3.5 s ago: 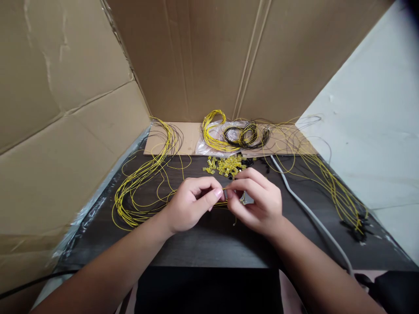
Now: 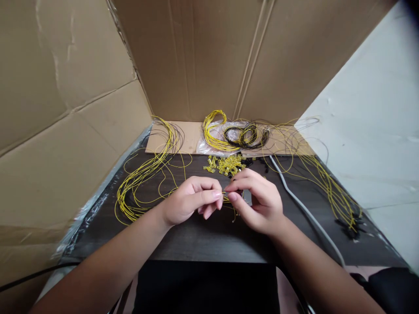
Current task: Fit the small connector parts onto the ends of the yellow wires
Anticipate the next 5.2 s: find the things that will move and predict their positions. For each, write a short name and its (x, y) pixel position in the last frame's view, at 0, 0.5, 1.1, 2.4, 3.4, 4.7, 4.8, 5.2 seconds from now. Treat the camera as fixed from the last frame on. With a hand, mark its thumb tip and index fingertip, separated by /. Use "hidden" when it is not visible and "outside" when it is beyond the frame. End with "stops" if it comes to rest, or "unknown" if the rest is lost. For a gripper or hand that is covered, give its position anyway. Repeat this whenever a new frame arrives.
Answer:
thin yellow wire: (223, 192) (222, 194) (224, 183) (223, 185) (225, 185) stops
left hand: (224, 193)/(218, 208) (224, 195)/(216, 208) (219, 189)/(223, 182) (218, 189)/(222, 186) (219, 190)/(223, 187) (221, 189)/(223, 188) (221, 189)/(223, 189) (221, 191)/(222, 184)
right hand: (230, 196)/(226, 193) (228, 198)/(223, 195) (228, 184)/(228, 186) (228, 190)/(224, 186) (228, 188)/(229, 191) (229, 190)/(228, 190) (229, 190)/(228, 190) (232, 187)/(233, 189)

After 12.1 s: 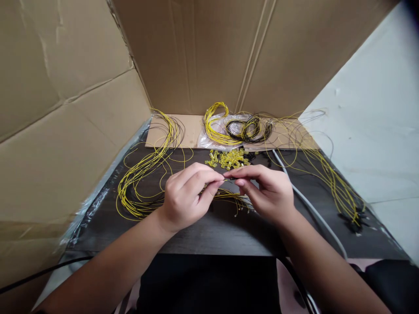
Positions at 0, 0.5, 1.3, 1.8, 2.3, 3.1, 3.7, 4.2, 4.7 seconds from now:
left hand: (219, 183)/(222, 179) (221, 187)/(223, 184) (222, 188)/(223, 187) (222, 188)/(224, 187) (224, 189)/(225, 187) (224, 189)/(227, 188) (226, 189)/(228, 189) (225, 189)/(227, 189) (225, 189)/(230, 185)
right hand: (235, 183)/(234, 177) (235, 183)/(231, 180) (237, 178)/(231, 180) (238, 177)/(233, 181) (240, 175)/(235, 182) (241, 172)/(236, 181) (239, 171)/(237, 181) (239, 171)/(237, 181) (235, 180)/(235, 182)

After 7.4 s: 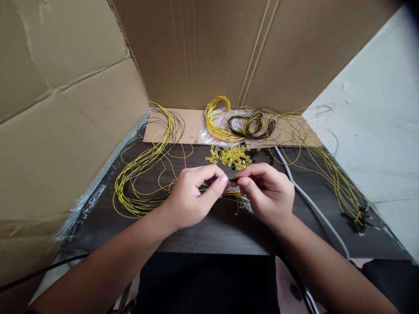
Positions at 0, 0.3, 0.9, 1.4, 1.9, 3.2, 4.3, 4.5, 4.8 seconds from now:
thin yellow wire: (228, 181) (228, 179) (227, 177) (228, 178) (229, 179) (229, 177) (235, 171) (231, 175) (236, 175)
small black connector: (234, 180) (237, 178) (236, 177) (237, 178) (236, 179) (236, 174) (228, 162) (220, 171) (224, 175)
left hand: (229, 182)/(228, 190) (228, 181)/(225, 188) (227, 180)/(225, 188) (228, 183)/(226, 191) (229, 183)/(229, 191) (232, 184)/(235, 175) (228, 181)/(222, 153) (224, 178)/(223, 154) (226, 181)/(228, 169)
right hand: (237, 180)/(238, 178) (237, 188)/(235, 173) (235, 185)/(233, 174) (235, 184)/(233, 177) (237, 185)/(234, 178) (234, 178)/(232, 169) (235, 177)/(233, 178) (237, 180)/(233, 178) (242, 180)/(236, 175)

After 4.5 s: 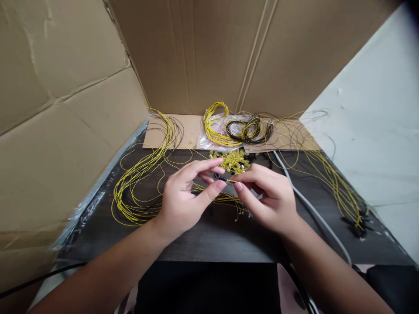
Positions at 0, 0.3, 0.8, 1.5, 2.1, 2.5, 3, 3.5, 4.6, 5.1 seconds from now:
thin yellow wire: (230, 181) (235, 182) (234, 186) (238, 192) (247, 192) (246, 193) (237, 194) (235, 187) (231, 182) (232, 184)
small black connector: (219, 178) (223, 182) (223, 188) (226, 194) (226, 196) (226, 196) (226, 198) (224, 190) (222, 184) (222, 186)
left hand: (224, 185)/(222, 161) (225, 189)/(227, 176) (224, 196)/(224, 174) (227, 198)/(225, 178) (228, 201)/(224, 182) (228, 201)/(226, 189) (228, 202)/(228, 193) (227, 196)/(223, 181) (223, 192)/(220, 173) (224, 193)/(222, 178)
right hand: (237, 187)/(233, 185) (241, 187)/(235, 182) (239, 191)/(238, 190) (240, 197)/(240, 197) (237, 196)/(239, 198) (236, 197)/(239, 197) (239, 196)/(239, 199) (238, 189)/(240, 192) (234, 185)/(234, 183) (234, 186)/(235, 187)

